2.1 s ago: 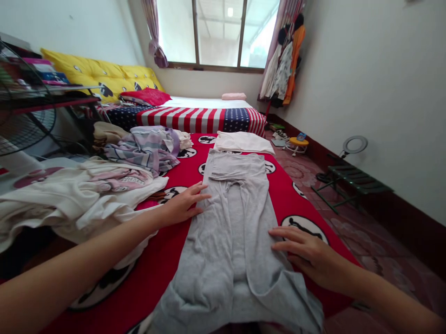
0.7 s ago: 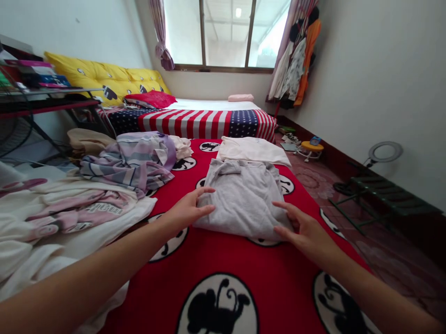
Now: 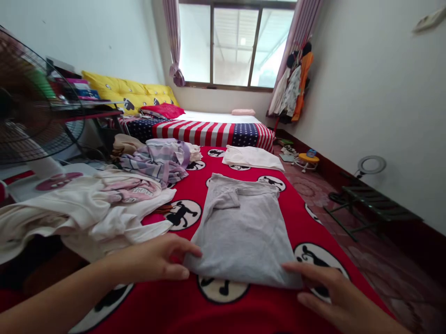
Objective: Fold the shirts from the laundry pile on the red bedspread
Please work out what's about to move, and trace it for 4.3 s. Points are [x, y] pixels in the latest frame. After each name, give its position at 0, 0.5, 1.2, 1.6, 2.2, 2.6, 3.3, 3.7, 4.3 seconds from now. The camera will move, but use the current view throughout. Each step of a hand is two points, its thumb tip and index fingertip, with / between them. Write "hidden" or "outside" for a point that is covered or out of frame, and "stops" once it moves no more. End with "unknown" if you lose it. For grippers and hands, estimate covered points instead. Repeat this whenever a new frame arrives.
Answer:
gray shirt: [242, 230] [242, 229] [242, 226] [240, 225] [242, 225] [240, 226] [240, 226] [242, 222] [240, 214]
left hand: [195, 262]/[203, 248] [232, 209]/[227, 194] [218, 188]/[213, 177] [228, 198]/[236, 181] [215, 184]/[214, 179] [218, 190]/[215, 189] [225, 192]/[224, 180] [220, 179]/[212, 170] [201, 223]/[202, 219]
right hand: [300, 283]/[287, 259] [250, 188]/[248, 189] [273, 196]/[278, 201] [249, 209]/[246, 208] [270, 191]/[272, 188] [264, 200]/[264, 189] [268, 205]/[259, 196] [266, 192]/[267, 180] [250, 226]/[246, 225]

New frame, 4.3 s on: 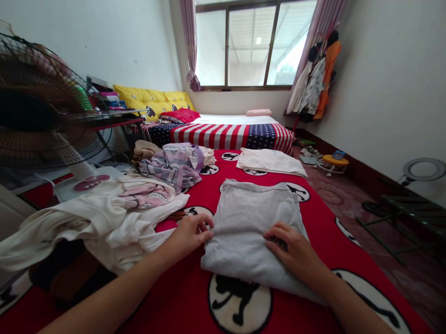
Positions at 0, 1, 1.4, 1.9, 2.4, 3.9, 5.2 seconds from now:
gray shirt: [256, 227] [264, 228] [259, 235] [261, 236] [262, 236] [259, 232] [254, 236]
left hand: [214, 234]/[214, 230] [249, 201]/[246, 197] [265, 214]/[262, 200] [274, 227]/[274, 209] [277, 232]/[278, 214] [267, 220]/[264, 203] [240, 189]/[241, 185]
right hand: [268, 242]/[263, 241] [236, 264]/[225, 256] [277, 247]/[279, 227] [303, 238]/[302, 229] [303, 243]/[307, 247] [266, 226]/[269, 199] [257, 202]/[256, 191]

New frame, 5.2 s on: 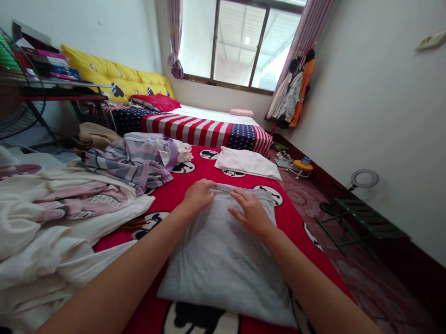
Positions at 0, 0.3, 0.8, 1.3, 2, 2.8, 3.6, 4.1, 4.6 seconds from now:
gray shirt: [226, 246] [228, 243] [228, 243] [230, 245] [234, 244] [233, 237] [221, 235] hidden hidden
left hand: [216, 192]/[218, 187] [210, 182]/[202, 186] [208, 179]/[207, 178] [234, 202]/[234, 191] [224, 193]/[219, 182] [201, 200]/[202, 188] [194, 199]/[197, 191] [179, 179]/[186, 177] [160, 174]/[174, 177]
right hand: [233, 208]/[232, 195] [243, 206]/[247, 194] [242, 206]/[246, 195] [245, 203]/[253, 192] [254, 201]/[266, 193] [259, 203]/[270, 196] [231, 270]/[220, 254] unknown

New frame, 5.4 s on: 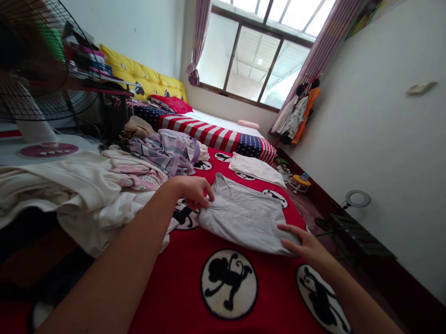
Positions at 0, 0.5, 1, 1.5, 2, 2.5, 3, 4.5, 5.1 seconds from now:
gray shirt: [245, 215] [246, 221] [244, 222] [244, 223] [245, 224] [237, 226] [241, 224] [244, 226] [245, 226]
left hand: [209, 208]/[215, 200] [248, 198]/[250, 192] [249, 197]/[242, 185] [248, 194]/[241, 185] [258, 194]/[259, 194] [259, 196]/[257, 194] [256, 188]/[256, 188] [264, 199]/[271, 199] [266, 194]/[271, 195]
right hand: [284, 238]/[281, 225] [255, 200]/[255, 190] [259, 210]/[268, 209] [247, 215]/[253, 202] [248, 213]/[253, 200] unknown

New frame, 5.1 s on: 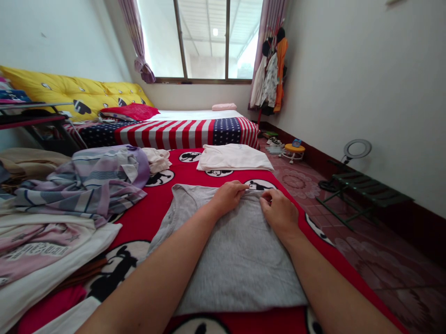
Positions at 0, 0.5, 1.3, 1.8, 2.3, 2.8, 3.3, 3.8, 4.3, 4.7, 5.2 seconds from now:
gray shirt: [226, 245] [226, 245] [225, 245] [225, 245] [226, 245] [224, 238] [223, 237] [221, 241] [228, 234] stops
left hand: [244, 191]/[251, 189] [248, 195]/[250, 192] [245, 188]/[245, 189] [246, 184]/[245, 187] [240, 186]/[245, 176] [239, 198]/[244, 185] [193, 201]/[193, 188] [158, 277]/[164, 240] [214, 232]/[208, 205] unknown
right hand: [263, 199]/[262, 197] [262, 201]/[260, 200] [261, 202]/[259, 202] [264, 193]/[263, 194] [243, 201]/[243, 189] [243, 203]/[250, 190] [243, 203]/[250, 190] [243, 202]/[249, 191] [251, 199]/[257, 190] [229, 207]/[233, 191] [277, 210]/[283, 202]

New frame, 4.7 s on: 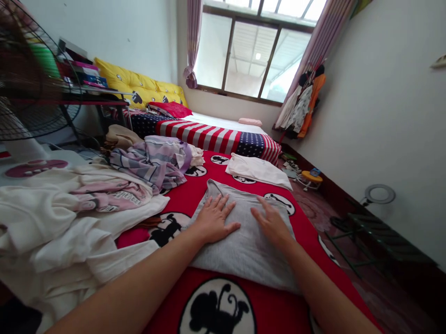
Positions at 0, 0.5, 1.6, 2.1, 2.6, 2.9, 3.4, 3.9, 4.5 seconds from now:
gray shirt: [244, 232] [245, 232] [300, 208] [259, 134] [261, 170] stops
right hand: [255, 208]/[258, 197] [293, 223]/[299, 218] [298, 146]/[297, 136] [271, 100]/[279, 98] [282, 166]/[286, 164] [240, 162]/[243, 156] [209, 181]/[211, 177] [232, 207]/[224, 210] [223, 213]/[221, 213]

